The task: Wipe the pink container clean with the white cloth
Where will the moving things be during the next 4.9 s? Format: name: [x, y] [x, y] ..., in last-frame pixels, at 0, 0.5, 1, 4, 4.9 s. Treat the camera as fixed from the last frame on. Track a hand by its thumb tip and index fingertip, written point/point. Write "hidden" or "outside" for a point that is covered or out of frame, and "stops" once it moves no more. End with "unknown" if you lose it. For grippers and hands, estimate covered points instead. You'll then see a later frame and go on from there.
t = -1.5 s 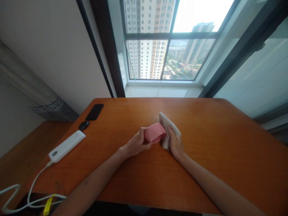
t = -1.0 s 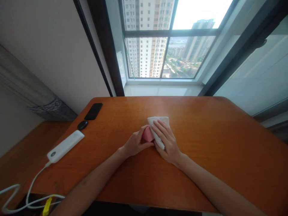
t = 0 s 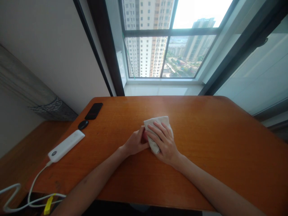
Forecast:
white cloth: [157, 132] [156, 133] [152, 137] [151, 142] [152, 143]
left hand: [151, 142]/[147, 134] [149, 144]/[147, 132] [144, 137]/[148, 127] [148, 134]/[150, 132] [148, 135]/[149, 137]
right hand: [154, 145]/[145, 132] [154, 146]/[145, 133] [151, 146]/[149, 130] [149, 148]/[144, 135] [150, 145]/[145, 135]

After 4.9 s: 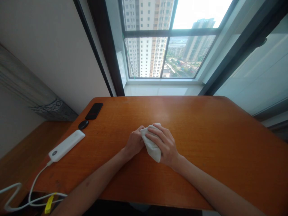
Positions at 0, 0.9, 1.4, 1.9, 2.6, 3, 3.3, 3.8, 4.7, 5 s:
white cloth: [152, 142] [152, 141] [151, 142] [151, 143] [149, 142] [150, 145] [150, 147] [150, 147] stops
right hand: [150, 145]/[145, 134] [151, 142]/[146, 133] [150, 145]/[144, 134] [149, 147]/[144, 137] [147, 149]/[142, 138] [146, 150]/[143, 142] [145, 152]/[142, 144] [144, 154]/[141, 146] [147, 157]/[141, 148] [148, 157]/[142, 149]

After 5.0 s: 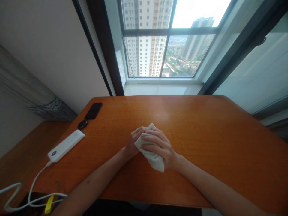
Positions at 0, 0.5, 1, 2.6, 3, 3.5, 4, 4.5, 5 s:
white cloth: [150, 149] [152, 150] [150, 151] [148, 142] [149, 140] [150, 140] [149, 144] [148, 140] [150, 141]
left hand: [149, 136]/[151, 135] [150, 138]/[147, 142] [151, 138]/[151, 139] [147, 133]/[149, 127] [146, 132]/[148, 131] [145, 131]/[147, 133] [147, 135]/[148, 131] [145, 130]/[143, 135] [147, 133]/[149, 131]
right hand: [148, 156]/[142, 149] [149, 157]/[144, 148] [147, 161]/[142, 151] [147, 147]/[141, 136] [148, 145]/[142, 133] [149, 143]/[145, 132] [146, 151]/[142, 139] [149, 145]/[143, 133] [149, 145]/[143, 134]

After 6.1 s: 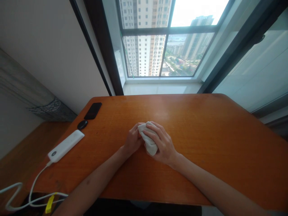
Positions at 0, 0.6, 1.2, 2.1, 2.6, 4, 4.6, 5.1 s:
white cloth: [148, 139] [149, 138] [150, 139] [150, 141] [150, 143] [154, 140] [153, 139] [151, 141]
left hand: [145, 132]/[147, 128] [144, 131]/[144, 136] [145, 133]/[148, 132] [146, 133]/[146, 137] unknown
right hand: [147, 144]/[143, 132] [147, 145]/[144, 131] [147, 145]/[144, 133] [148, 147]/[143, 136] [148, 149]/[142, 139] [151, 147]/[148, 133] stops

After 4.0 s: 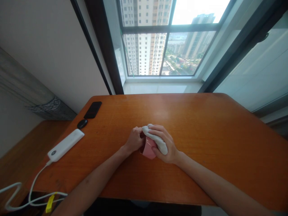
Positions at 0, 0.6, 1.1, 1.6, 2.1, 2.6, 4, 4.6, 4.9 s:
pink container: [148, 148] [148, 148] [144, 147] hidden hidden hidden hidden [143, 148] [143, 148]
white cloth: [156, 139] [155, 138] [152, 141] [151, 140] [151, 140] [153, 141] [151, 138] [149, 142] [148, 142]
left hand: [149, 135]/[145, 139] [149, 132]/[147, 135] [144, 130]/[147, 126] [144, 132]/[147, 126] [147, 133]/[151, 128] [146, 133]/[150, 127] [144, 131]/[144, 138] [147, 131]/[149, 124] [145, 132]/[149, 125]
right hand: [152, 147]/[149, 132] [153, 143]/[147, 132] [148, 147]/[149, 131] [149, 146]/[145, 132] [150, 144]/[145, 133] [150, 144]/[145, 134] [149, 143]/[146, 130] [147, 149]/[143, 135] [147, 149]/[143, 134]

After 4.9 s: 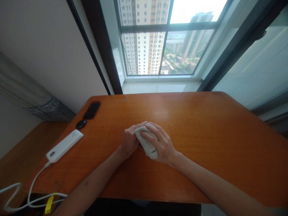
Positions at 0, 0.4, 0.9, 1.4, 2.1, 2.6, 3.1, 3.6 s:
pink container: [141, 148] [144, 148] [141, 150] [141, 151] [140, 151] [141, 152] [141, 154] [144, 154]
left hand: [144, 132]/[147, 125] [144, 131]/[148, 126] [145, 133]/[148, 129] [146, 133]/[148, 136] [146, 131]/[147, 134] [148, 132]/[149, 134] [149, 134]/[146, 138] [148, 133]/[146, 137]
right hand: [145, 148]/[141, 134] [145, 148]/[142, 132] [145, 151]/[140, 137] [143, 152]/[140, 138] [143, 152]/[139, 140] [144, 152]/[139, 142] [144, 157]/[139, 143] [145, 154]/[140, 141]

